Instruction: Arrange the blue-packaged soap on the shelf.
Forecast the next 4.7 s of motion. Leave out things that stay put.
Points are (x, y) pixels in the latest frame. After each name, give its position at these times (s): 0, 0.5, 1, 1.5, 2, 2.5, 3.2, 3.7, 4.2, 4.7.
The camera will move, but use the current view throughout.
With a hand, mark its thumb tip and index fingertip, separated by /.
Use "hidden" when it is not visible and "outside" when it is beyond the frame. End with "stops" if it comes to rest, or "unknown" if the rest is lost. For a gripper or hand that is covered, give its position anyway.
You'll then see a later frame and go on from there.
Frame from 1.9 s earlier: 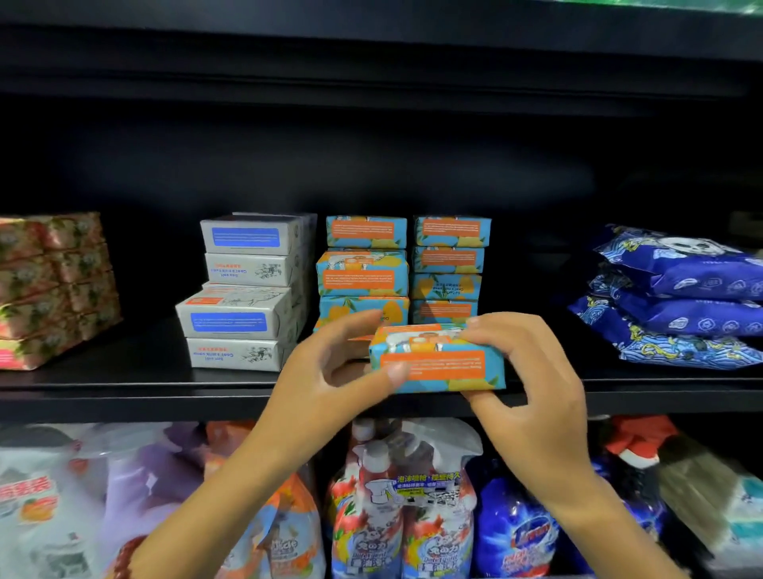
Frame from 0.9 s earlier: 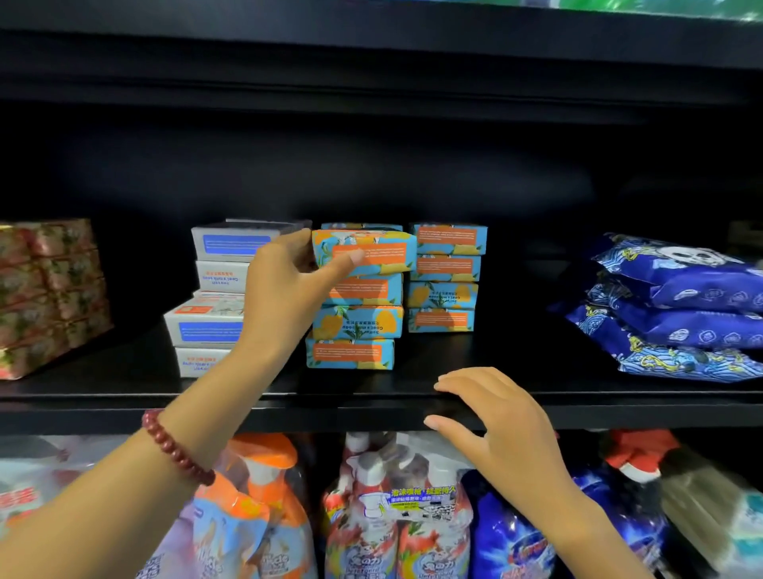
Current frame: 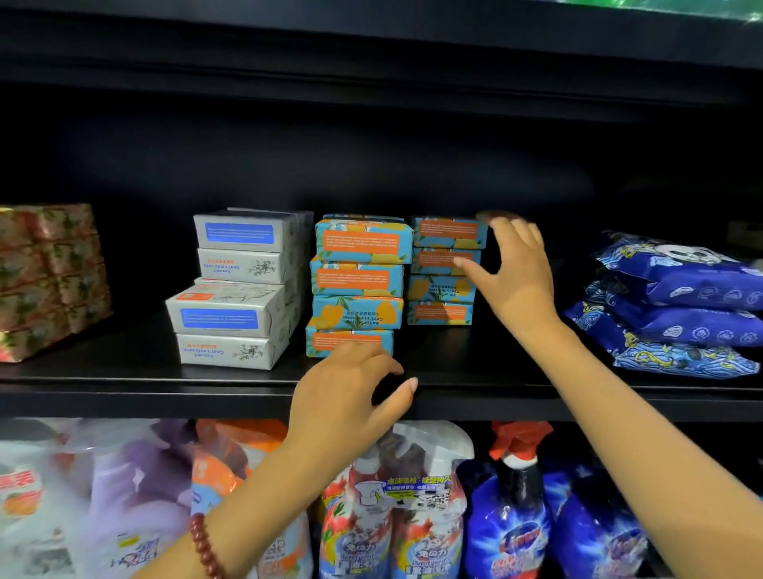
blue and orange soap box: (449, 233) (450, 231) (465, 296) (406, 354) (430, 379) (423, 392) (362, 373) (351, 363) (352, 358) (355, 342)
left hand: (414, 377)/(399, 378) (419, 377)/(401, 369) (410, 349)/(407, 361) (395, 361)/(392, 345) (419, 422)/(407, 336) (415, 423)/(405, 335) (367, 414)/(353, 341) (357, 394)/(343, 347) (352, 384)/(341, 349) (350, 370)/(345, 335)
right hand: (457, 256)/(480, 232) (467, 256)/(475, 252) (483, 303)/(507, 274) (425, 385)/(449, 315) (440, 391)/(454, 352) (431, 411)/(436, 329) (406, 411)/(422, 357) (424, 417)/(432, 379) stops

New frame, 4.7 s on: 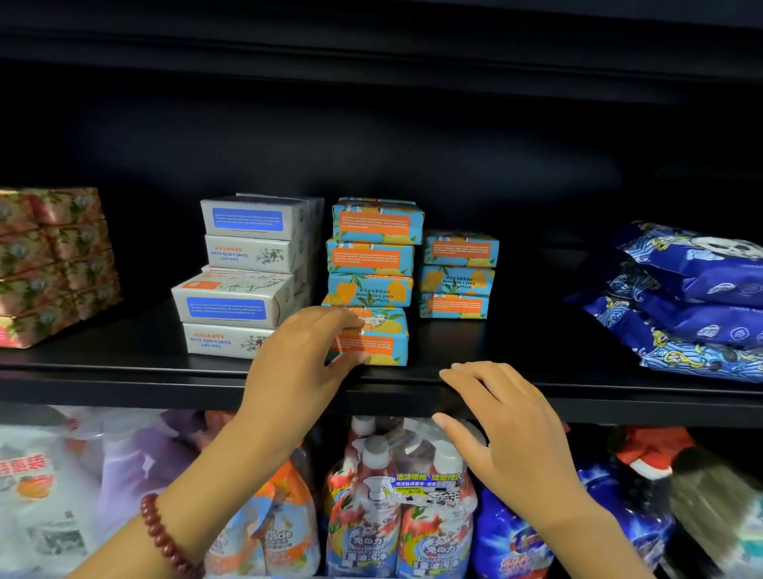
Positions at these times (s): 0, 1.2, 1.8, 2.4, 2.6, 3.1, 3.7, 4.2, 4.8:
blue and orange soap box: (366, 337) (354, 353) stops
blue and orange soap box: (460, 248) (458, 252) (455, 335) (436, 357) (432, 360) (419, 370) (419, 371) (372, 314) (366, 308)
left hand: (360, 364)/(355, 327) (420, 392)/(406, 377) (403, 325)/(415, 359) (413, 340)/(423, 319) (416, 344)/(407, 290) (421, 416)/(397, 311) (413, 399)/(392, 308) (381, 321)/(351, 268) (361, 313)/(348, 285)
right hand: (440, 412)/(444, 375) (443, 274)/(460, 236) (449, 346)/(462, 330) (452, 361)/(465, 298) (445, 379)/(467, 322) (433, 397)/(450, 307) (451, 375)/(455, 345) (433, 397)/(447, 356) (435, 405)/(446, 381)

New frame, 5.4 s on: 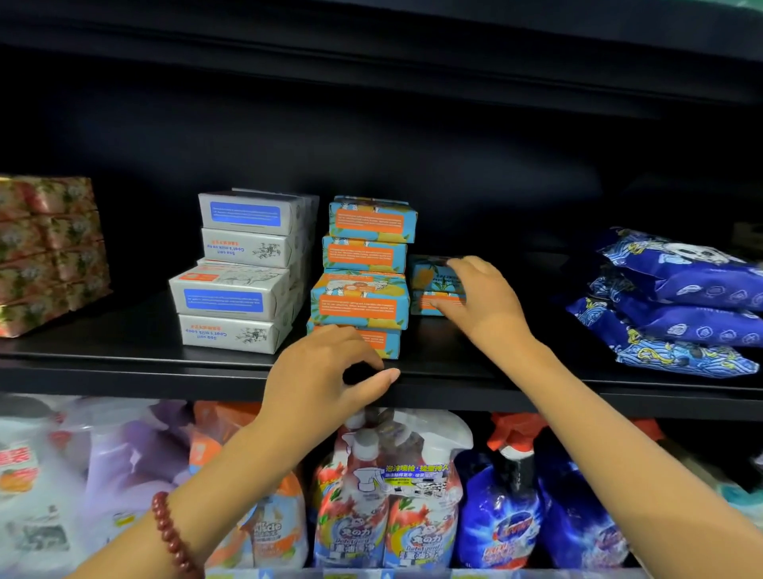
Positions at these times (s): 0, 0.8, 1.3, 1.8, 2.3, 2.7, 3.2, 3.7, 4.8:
blue and orange soap box: (441, 276) (455, 299) (456, 350) (451, 336) (467, 349) (437, 345) (434, 357) (418, 341) (365, 265)
left hand: (397, 366)/(380, 372) (397, 368)/(379, 373) (426, 320)/(407, 355) (419, 351)/(398, 311) (421, 322)/(436, 349) (418, 360)/(402, 326) (411, 394)/(396, 318) (404, 382)/(393, 295) (412, 364)/(396, 358)
right hand: (432, 298)/(444, 260) (459, 322)/(466, 288) (454, 368)/(459, 341) (445, 377)/(479, 274) (486, 341)/(495, 317) (436, 396)/(468, 284) (474, 366)/(464, 334) (457, 366)/(475, 320) (444, 316)/(455, 282)

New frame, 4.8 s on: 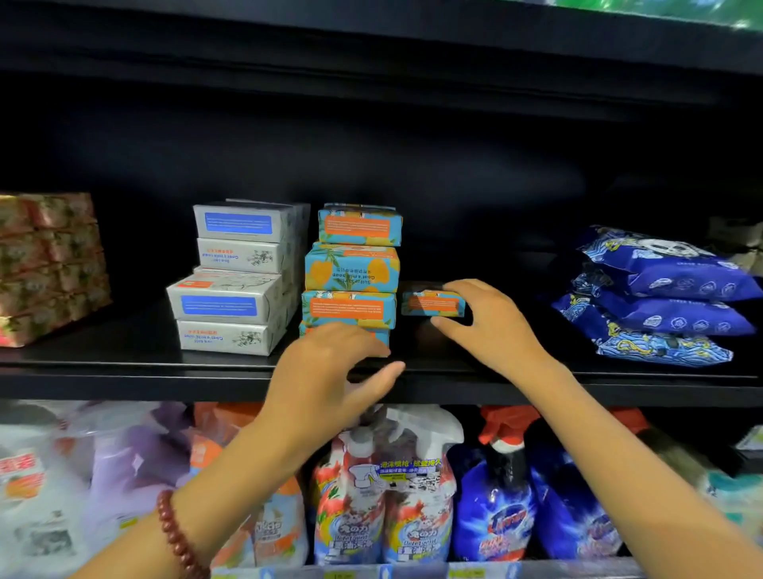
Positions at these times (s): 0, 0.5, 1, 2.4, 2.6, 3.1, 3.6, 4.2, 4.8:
blue and orange soap box: (433, 303) (435, 315) (452, 344) (430, 359) (443, 351) (443, 362) (453, 326) (425, 311) (428, 313)
left hand: (398, 360)/(384, 355) (402, 377)/(386, 373) (399, 351)/(395, 357) (433, 397)/(417, 317) (435, 408)/(408, 293) (426, 403)/(408, 324) (380, 386)/(368, 373) stops
right hand: (431, 315)/(441, 282) (436, 333)/(433, 298) (421, 377)/(447, 310) (447, 385)/(455, 302) (445, 381)/(460, 323) (431, 415)/(439, 320) (445, 342)/(455, 291) (427, 318)/(428, 295) (331, 300)/(353, 239)

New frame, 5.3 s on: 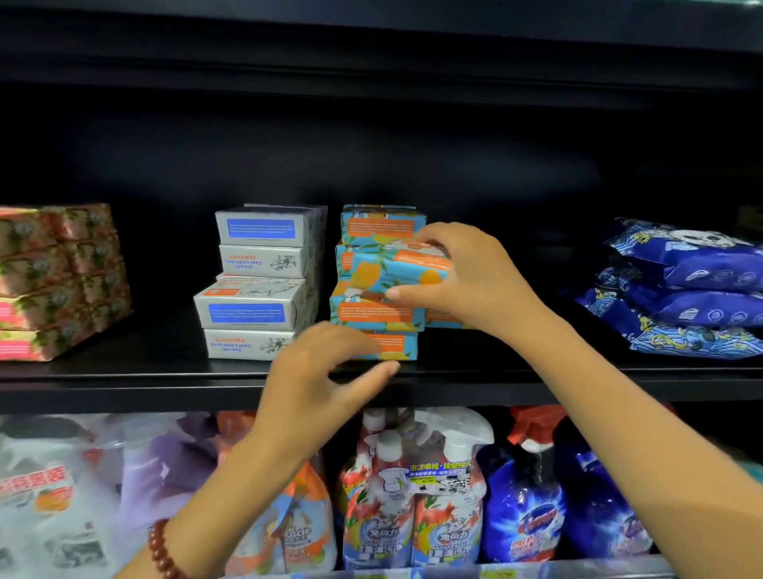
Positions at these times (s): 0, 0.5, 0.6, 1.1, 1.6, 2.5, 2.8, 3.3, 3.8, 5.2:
blue and orange soap box: (377, 344) (377, 344) (377, 344) (377, 344) (377, 344) (377, 344) (377, 344) (377, 344) (377, 344) (513, 336)
blue and orange soap box: (377, 309) (379, 306) (380, 306) (380, 301) (413, 293) (482, 264) (472, 260) stops
blue and orange soap box: (402, 271) (517, 314) (518, 310) (462, 284) stops
left hand: (397, 360)/(383, 348) (413, 321)/(393, 270) (416, 326)/(386, 282) (422, 326)/(383, 263) (458, 319)/(417, 252) (498, 264)/(493, 229) (479, 256)/(476, 230) (466, 254)/(470, 228) (420, 340)/(393, 323) (415, 233)/(401, 191)
right hand: (381, 291)/(404, 246) (493, 338)/(515, 296) (495, 335)/(516, 293) (451, 300)/(462, 260) (463, 295)/(473, 253) (496, 392)/(491, 350) (496, 393)/(491, 349) (496, 394)/(491, 350) (479, 357)/(476, 323) (484, 364)/(500, 308)

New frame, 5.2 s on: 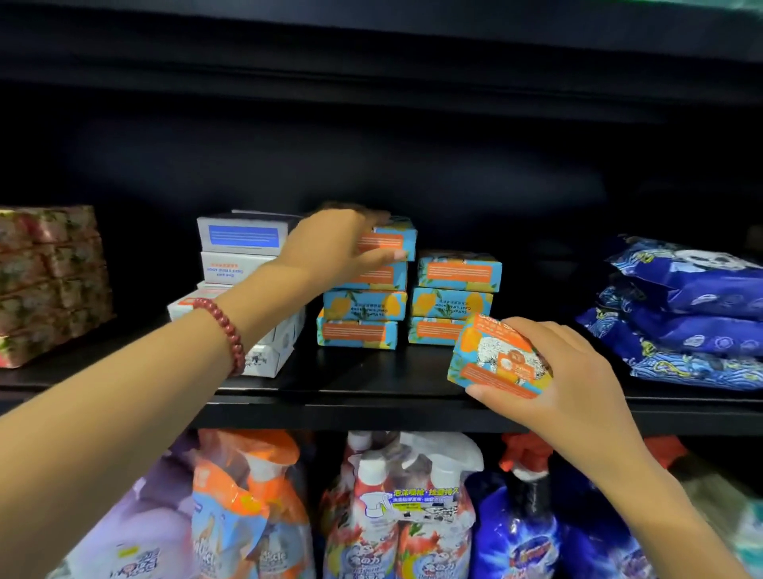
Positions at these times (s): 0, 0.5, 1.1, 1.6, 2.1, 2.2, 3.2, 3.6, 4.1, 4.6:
blue and orange soap box: (373, 241) (391, 282) (402, 329) (436, 351) (454, 352) (455, 350) (448, 339) stops
blue and orange soap box: (502, 359) (483, 239) (466, 241) (463, 241) stops
blue and orange soap box: (368, 276) (368, 276) (368, 276) (368, 276) (368, 276) (368, 276) (368, 276) (356, 268) (360, 275) (465, 310)
left hand: (405, 245)/(392, 201) (426, 315)/(385, 242) (436, 359)/(400, 299) (472, 387)/(435, 314) (474, 365)/(459, 322) (450, 371)/(449, 341) (429, 384)/(394, 353) (387, 408)/(361, 382) (383, 407)/(361, 387) (395, 339)/(378, 303)
right hand: (468, 390)/(490, 328) (453, 261)/(480, 211) (456, 250)/(480, 231) (469, 250)/(481, 227) (514, 411)/(511, 374) (508, 422)/(508, 377) (463, 326)/(469, 288) (350, 286)/(363, 242) (334, 293)/(360, 249) (429, 351)/(454, 277)

